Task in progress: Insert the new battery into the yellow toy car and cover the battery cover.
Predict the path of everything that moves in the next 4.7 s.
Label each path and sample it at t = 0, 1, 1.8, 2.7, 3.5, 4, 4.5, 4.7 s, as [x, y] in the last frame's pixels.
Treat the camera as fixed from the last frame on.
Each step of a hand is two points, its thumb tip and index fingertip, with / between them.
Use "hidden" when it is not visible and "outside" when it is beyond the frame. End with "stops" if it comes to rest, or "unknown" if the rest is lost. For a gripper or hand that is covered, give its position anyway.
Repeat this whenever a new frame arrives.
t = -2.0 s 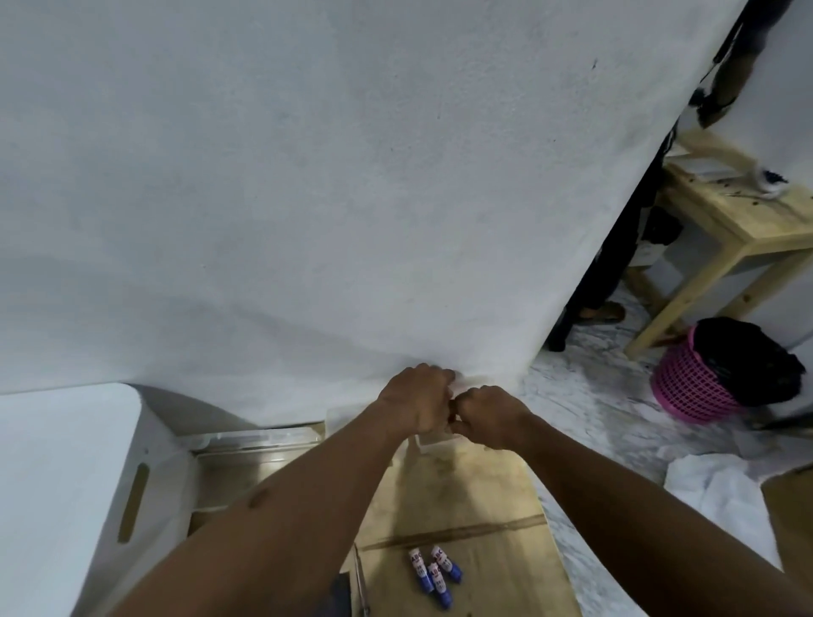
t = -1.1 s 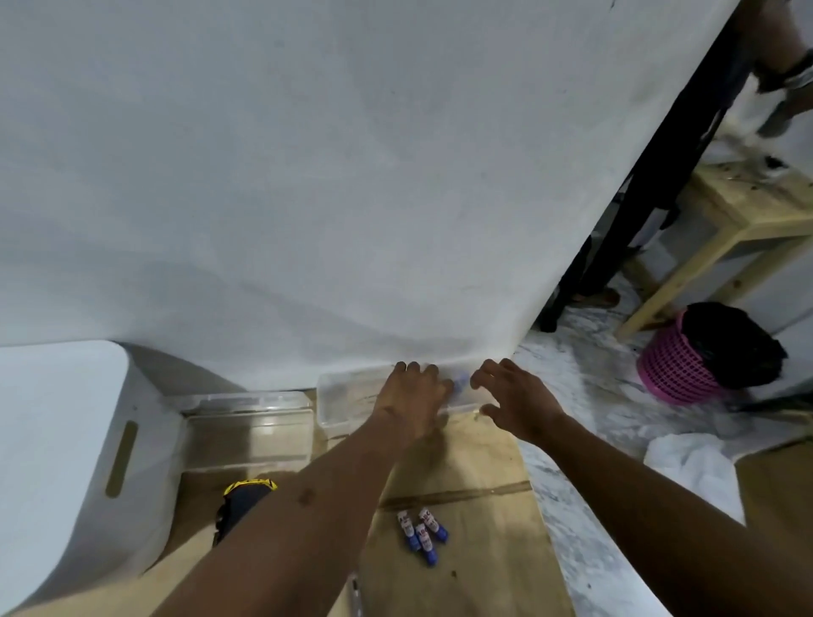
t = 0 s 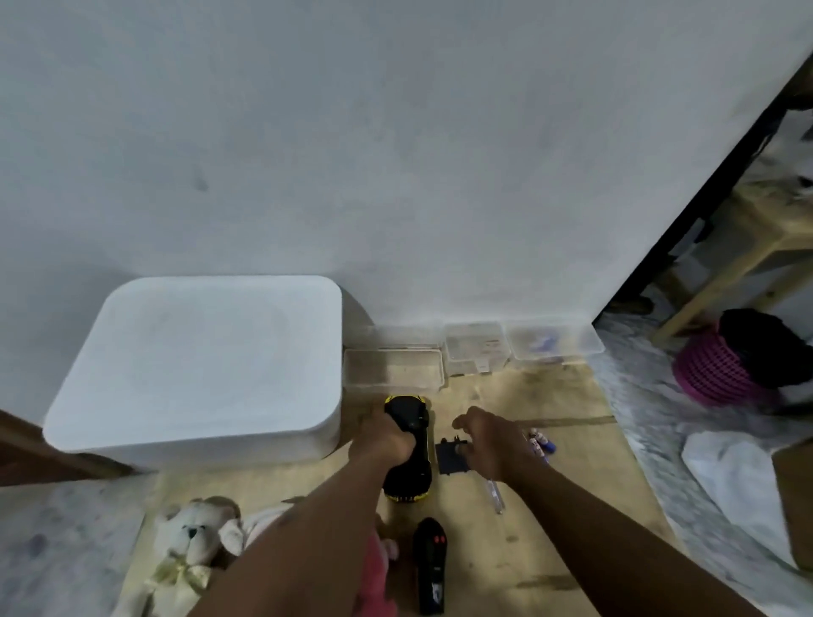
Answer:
yellow toy car with black underside: [409, 448] [412, 441] [437, 376] [435, 376] [452, 384] [466, 388] [459, 395] [458, 392]
blue and white battery: hidden hidden [448, 359] [428, 361] [442, 364] [452, 379] [445, 391] [446, 388]
left hand: [407, 437]/[385, 425] [409, 436]/[403, 440] [430, 371]/[424, 359] [424, 367]/[425, 361] [443, 369]/[436, 331] [449, 372]/[455, 348] [437, 389]/[452, 374] [437, 386]/[451, 363]
right hand: [457, 441]/[455, 420] [513, 434]/[508, 425] [452, 363]/[457, 352] [442, 352]/[453, 338] [447, 350]/[433, 339] [478, 360]/[455, 361] [541, 454]/[544, 437] [535, 443]/[535, 436]

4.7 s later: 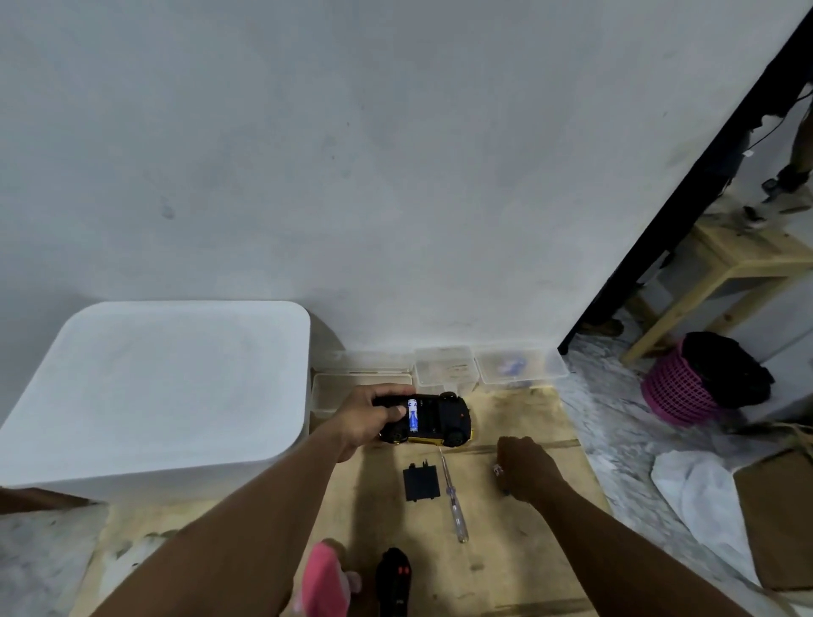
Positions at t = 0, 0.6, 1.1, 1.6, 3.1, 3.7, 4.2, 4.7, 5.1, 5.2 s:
yellow toy car with black underside: [424, 419] [414, 412] [399, 412] [411, 425] [416, 432] [411, 442] [421, 448] [421, 445] [418, 404] [408, 409]
blue and white battery: [413, 415] [403, 407] [393, 407] [401, 421] [409, 432] [411, 440] [414, 446] [412, 442] [416, 392] [410, 395]
blue and white battery: [498, 471] [426, 379] [400, 412] [409, 424] [415, 428] [416, 438] [421, 446] [419, 443] [418, 404] [408, 410]
blue and white battery: [508, 468] [508, 468] [508, 468] [508, 468] [446, 392] [424, 433] [430, 443] [430, 443] [421, 414] [406, 422]
left hand: [404, 412]/[418, 390] [388, 405]/[404, 382] [378, 405]/[392, 381] [382, 414]/[404, 389] [397, 440]/[416, 399] [398, 445]/[419, 402] [401, 452]/[429, 410] [401, 444]/[421, 402] [406, 395]/[378, 368] [401, 396]/[377, 362]
right hand: [501, 468]/[502, 461] [433, 377]/[433, 366] [410, 418]/[403, 406] [414, 435]/[409, 412] [450, 390]/[453, 378] [417, 411]/[414, 407] [431, 422]/[422, 419] [422, 422]/[418, 414] [432, 408]/[428, 417] [422, 417]/[422, 421]

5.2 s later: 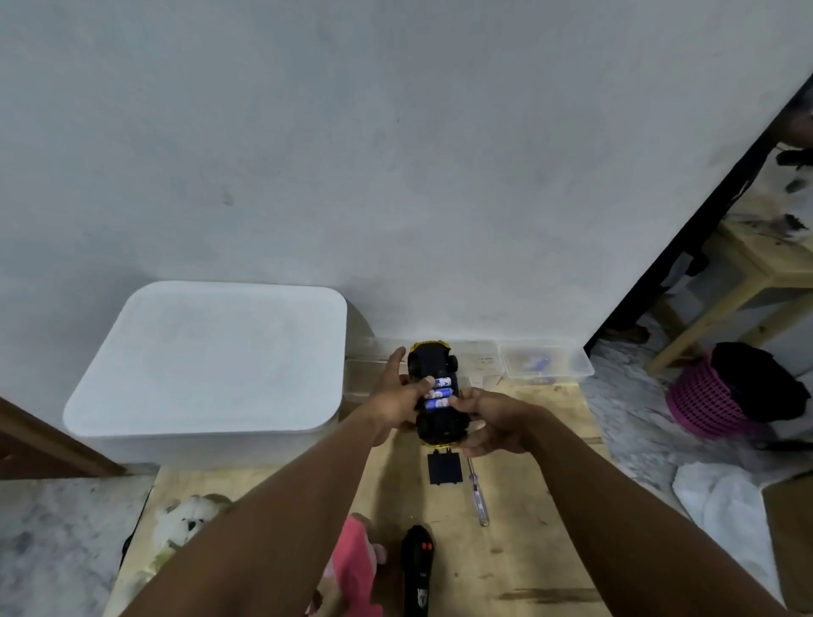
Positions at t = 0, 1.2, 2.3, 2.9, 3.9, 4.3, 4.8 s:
yellow toy car with black underside: [437, 394] [403, 422] [397, 426] [395, 428] [417, 418] stops
blue and white battery: [440, 382] [407, 410] [401, 415] [400, 418] hidden hidden hidden
blue and white battery: [440, 393] [404, 420] [399, 425] [396, 428] hidden hidden hidden
blue and white battery: [438, 403] [404, 429] [397, 435] [395, 438] [416, 428] [420, 428] hidden
black battery cover: [445, 467] [445, 478] [438, 481] [435, 480] [428, 410] [424, 409] [419, 414]
left hand: [432, 381]/[408, 349] [387, 399]/[389, 378] [384, 404]/[389, 387] [382, 406]/[386, 389] [404, 395]/[404, 375] stops
right hand: [450, 403]/[449, 408] [450, 470]/[447, 459] [448, 473]/[443, 468] [437, 482]/[442, 462] [441, 396]/[438, 389] [436, 393]/[433, 384] [427, 398]/[424, 391]

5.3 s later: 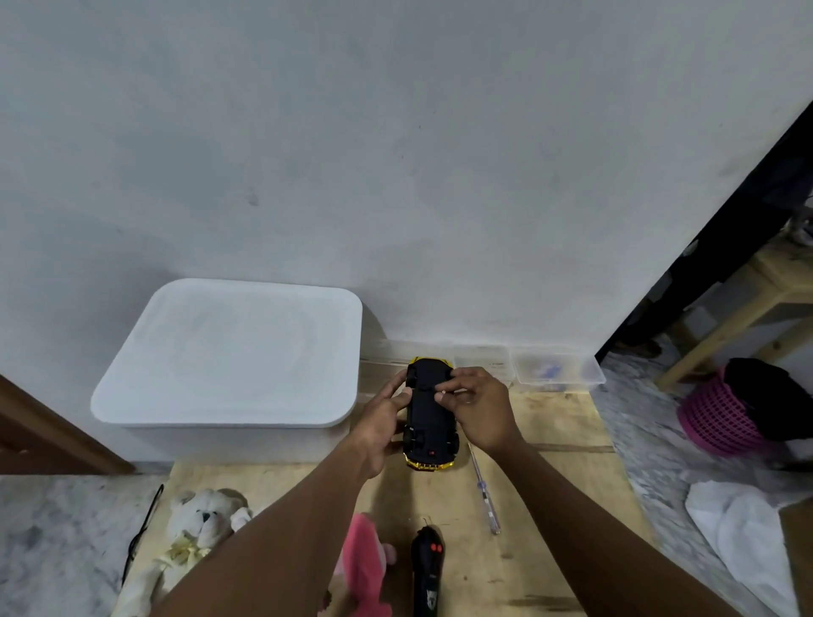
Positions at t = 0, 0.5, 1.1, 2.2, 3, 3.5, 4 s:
yellow toy car with black underside: [431, 413] [428, 418] [426, 418] [434, 423] [433, 417] [427, 430] [430, 422]
clear-handled screwdriver: [485, 495] [485, 495] [485, 495] [485, 495] [485, 495] [485, 495] [492, 394]
left hand: [411, 388]/[419, 371] [422, 410]/[420, 380] [416, 404]/[409, 362] [423, 407]/[439, 374] [423, 401]/[438, 367] [417, 419]/[440, 394] [417, 412]/[440, 391]
right hand: [438, 396]/[435, 387] [454, 381]/[449, 372] [448, 392]/[441, 382] [442, 397]/[436, 390] [444, 390]/[439, 387] [467, 434]/[480, 432] [504, 400]/[489, 382]

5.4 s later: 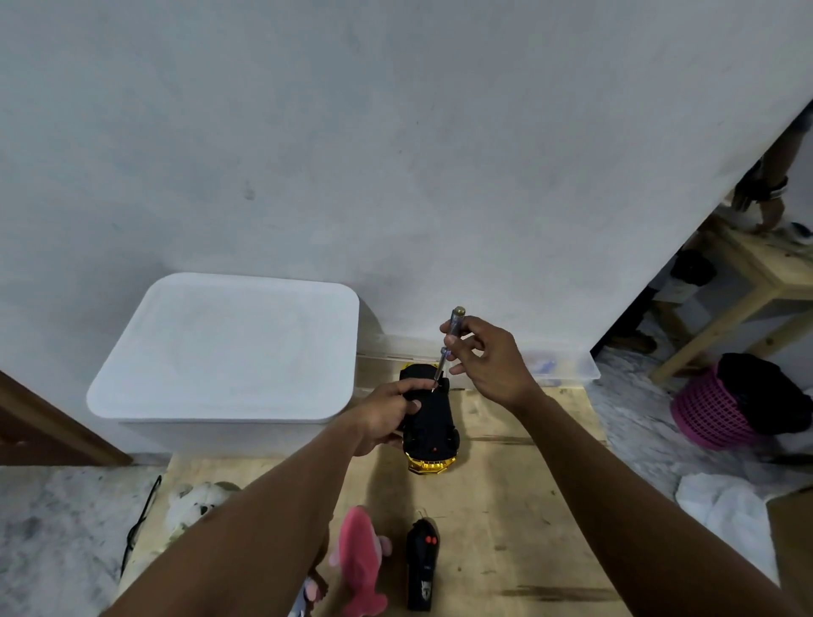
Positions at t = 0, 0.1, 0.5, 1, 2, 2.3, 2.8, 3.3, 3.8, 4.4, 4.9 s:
yellow toy car with black underside: [428, 419] [427, 419] [427, 419] [425, 416] [430, 413] [432, 411] [423, 412] [429, 410] [422, 407] [428, 407] [423, 401]
black battery cover: [432, 411] [431, 412] [431, 411] [429, 410] [434, 405] [435, 403] [427, 404] [434, 402] [426, 399] [432, 400] [427, 392]
left hand: [412, 405]/[436, 385] [411, 406]/[434, 386] [413, 407]/[436, 387] [411, 405]/[433, 384] [413, 402]/[436, 380] [415, 398]/[437, 377] [406, 399]/[429, 376] [411, 397]/[434, 376] [405, 394]/[429, 372] [411, 394]/[434, 373] [406, 387]/[430, 367]
right hand: [451, 336]/[444, 331] [449, 336]/[441, 332] [445, 343]/[455, 318] [447, 341]/[443, 319] [450, 338]/[450, 304] [446, 330]/[445, 296] [442, 340]/[451, 307] [443, 333]/[447, 300] [444, 332]/[443, 297] [438, 328]/[449, 295] [448, 334]/[456, 299]

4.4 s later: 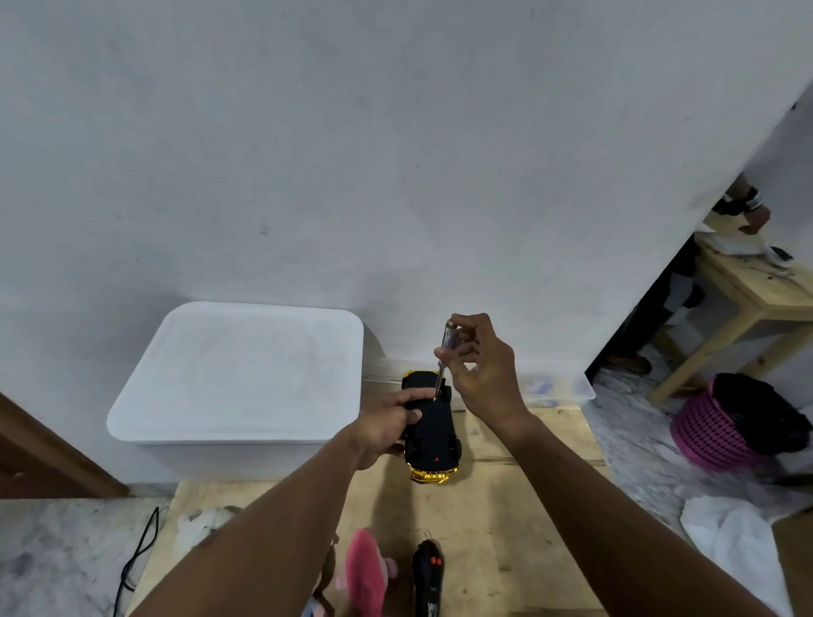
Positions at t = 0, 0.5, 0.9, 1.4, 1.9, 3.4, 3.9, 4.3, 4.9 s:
yellow toy car with black underside: [431, 427] [426, 421] [433, 427] [424, 412] [429, 415] [428, 419] [431, 421] [430, 421] [427, 415]
black battery cover: [434, 420] [430, 413] [436, 419] [428, 404] [433, 407] [432, 411] [434, 414] [434, 414] [430, 407]
clear-handled screwdriver: [445, 354] [447, 357] [439, 358] [457, 338] [455, 346] [450, 349] [447, 352] [445, 351] [441, 343]
right hand: [440, 350]/[449, 320] [449, 356]/[456, 323] [442, 354]/[430, 318] [466, 337]/[473, 303] [464, 345]/[466, 307] [456, 344]/[459, 309] [451, 346]/[449, 309] [446, 345]/[447, 309] [447, 342]/[443, 304]

